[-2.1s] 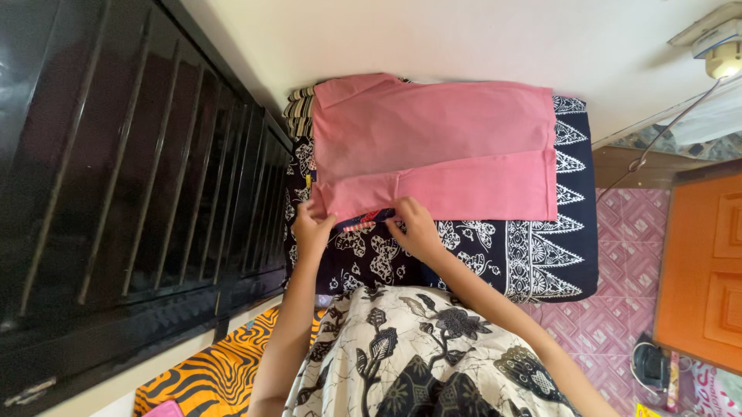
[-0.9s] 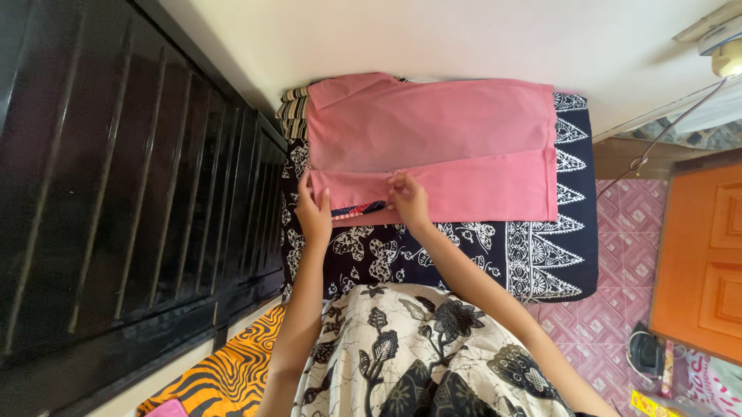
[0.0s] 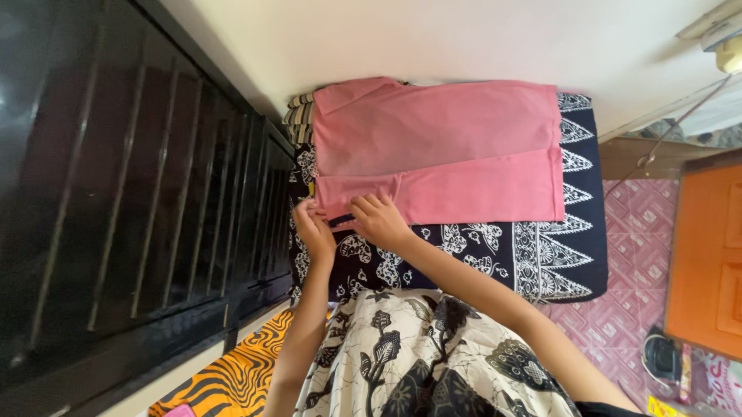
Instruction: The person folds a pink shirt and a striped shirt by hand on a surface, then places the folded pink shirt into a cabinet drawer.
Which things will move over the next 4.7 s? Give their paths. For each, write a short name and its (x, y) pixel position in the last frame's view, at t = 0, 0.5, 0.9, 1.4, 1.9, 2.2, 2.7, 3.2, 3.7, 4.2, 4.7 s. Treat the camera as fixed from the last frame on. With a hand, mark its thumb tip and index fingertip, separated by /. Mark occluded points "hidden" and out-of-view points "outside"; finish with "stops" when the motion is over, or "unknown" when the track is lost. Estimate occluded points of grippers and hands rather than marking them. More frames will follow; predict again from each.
pink shirt: (436, 154) (435, 157) (432, 154) (438, 154) (433, 152) (433, 149) (431, 149) (434, 143) (434, 148) (438, 149) (429, 204)
left hand: (314, 216)/(315, 201) (334, 226)/(333, 214) (333, 223)/(331, 214) (388, 225)/(380, 218) (349, 229)/(338, 205) (318, 226)/(317, 219) (315, 229)/(307, 220) (326, 229)/(328, 212) (317, 228)/(319, 221) (310, 223)/(309, 217) (296, 278)/(296, 272)
right hand: (349, 227)/(349, 207) (366, 209)/(370, 197) (381, 207)/(394, 207) (395, 161)/(397, 161) (405, 174)/(421, 160) (399, 164)/(409, 155) (428, 182)/(433, 171) (532, 218)/(525, 193) (549, 206)/(546, 193) (567, 210)/(566, 206) (570, 275)/(561, 267)

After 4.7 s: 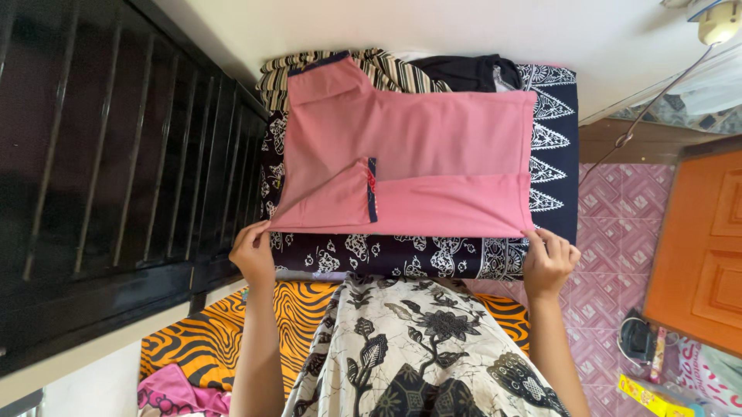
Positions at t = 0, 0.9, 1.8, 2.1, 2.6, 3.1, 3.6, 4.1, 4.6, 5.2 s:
pink shirt: (403, 160) (399, 180) (405, 180) (406, 179) (393, 182) (381, 182) (394, 165) (412, 159) (403, 159) (404, 158)
left hand: (266, 229)/(265, 223) (378, 242)/(366, 231) (380, 240)/(368, 230) (381, 241)/(370, 230) (331, 240)/(317, 228) (257, 248)/(256, 242) (281, 216)/(268, 205) (295, 189)/(287, 183) (313, 166)/(304, 139) (312, 165)/(296, 138)
right hand: (536, 238)/(528, 230) (508, 195)/(514, 192) (527, 119)/(538, 117) (521, 129)/(539, 111) (367, 222)/(380, 215) (349, 235)/(360, 232) (393, 159)/(398, 145) (549, 153)/(555, 140) (525, 157)/(527, 155) (519, 151)/(529, 144)

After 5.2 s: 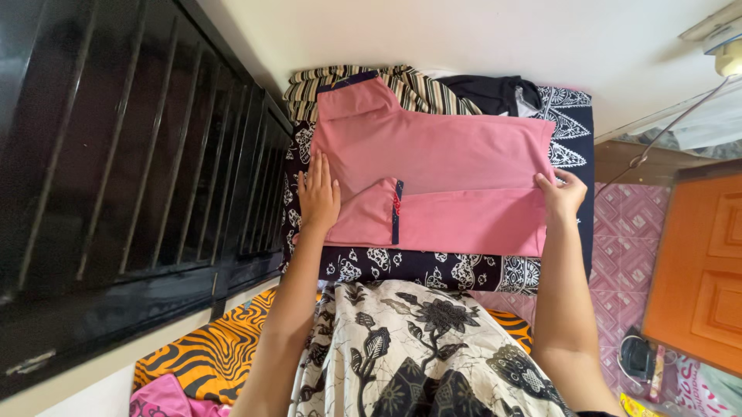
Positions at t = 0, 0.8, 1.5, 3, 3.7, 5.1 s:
pink shirt: (427, 178) (423, 191) (411, 194) (419, 173) (407, 169) (383, 187)
left hand: (336, 181)/(322, 154) (334, 147)/(306, 134) (303, 154)/(289, 133) (339, 211)/(324, 182) (344, 124)/(342, 97) (253, 158)/(250, 149)
right hand: (539, 176)/(549, 170) (536, 159)/(537, 161) (547, 163)/(570, 152) (500, 217)/(522, 192) (508, 156)/(510, 128) (519, 181)/(520, 177)

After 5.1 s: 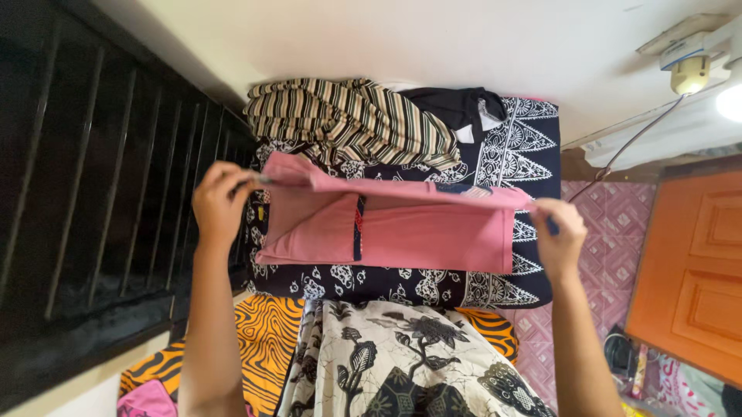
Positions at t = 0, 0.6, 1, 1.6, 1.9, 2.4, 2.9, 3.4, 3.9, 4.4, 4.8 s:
pink shirt: (392, 215) (388, 236) (396, 234) (403, 233) (402, 231) (402, 229) (400, 235) (401, 234) (400, 231) (404, 226) (414, 226)
left hand: (254, 183)/(252, 175) (269, 279)/(273, 266) (279, 197)/(273, 194) (272, 190)/(273, 193) (267, 184)/(270, 183) (278, 177)/(273, 181) (270, 179)/(268, 186) (291, 184)/(274, 177) (376, 220)/(364, 188) (318, 190)/(304, 164) (416, 222)/(409, 189)
right hand: (536, 209)/(537, 205) (519, 273)/(515, 266) (525, 226)/(534, 222) (535, 211)/(534, 215) (535, 205)/(537, 206) (532, 202)/(535, 203) (532, 206)/(534, 208) (506, 206)/(536, 200) (423, 232)/(433, 201) (504, 221)/(521, 196) (427, 216)/(436, 189)

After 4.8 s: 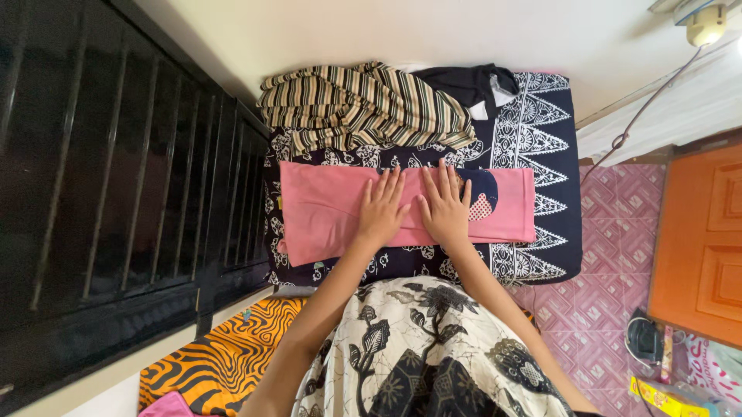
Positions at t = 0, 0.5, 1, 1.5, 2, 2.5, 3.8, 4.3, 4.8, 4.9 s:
left hand: (409, 204)/(400, 171) (310, 178)/(293, 155) (370, 193)/(356, 162) (416, 206)/(413, 175) (312, 188)/(294, 165) (391, 215)/(377, 180) (313, 186)/(298, 163) (410, 216)/(403, 183) stops
right hand: (420, 196)/(426, 168) (423, 198)/(436, 167) (456, 197)/(466, 172) (433, 197)/(438, 172) (420, 203)/(421, 175) (437, 199)/(449, 172) (428, 201)/(429, 174) (424, 198)/(424, 171) (501, 187)/(521, 164) (481, 180)/(496, 159)

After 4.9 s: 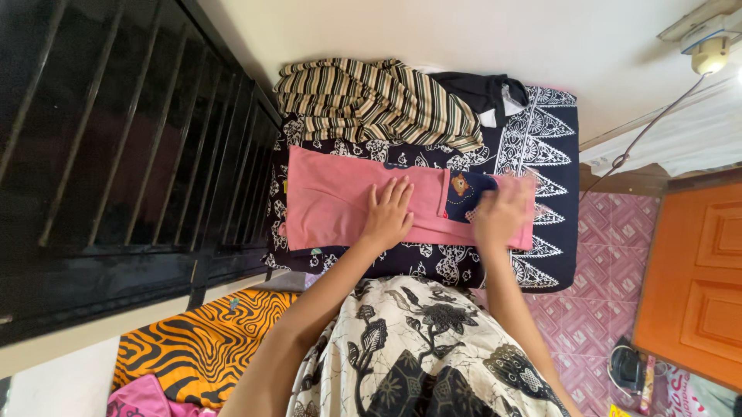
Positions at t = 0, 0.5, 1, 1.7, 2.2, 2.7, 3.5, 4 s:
left hand: (411, 214)/(410, 184) (382, 197)/(368, 167) (378, 189)/(363, 163) unknown
right hand: (488, 191)/(506, 172) (427, 199)/(430, 173) (421, 202)/(426, 175) (492, 219)/(505, 192) (435, 210)/(440, 183) (435, 209)/(438, 182) (380, 240)/(380, 225) (353, 240)/(350, 231)

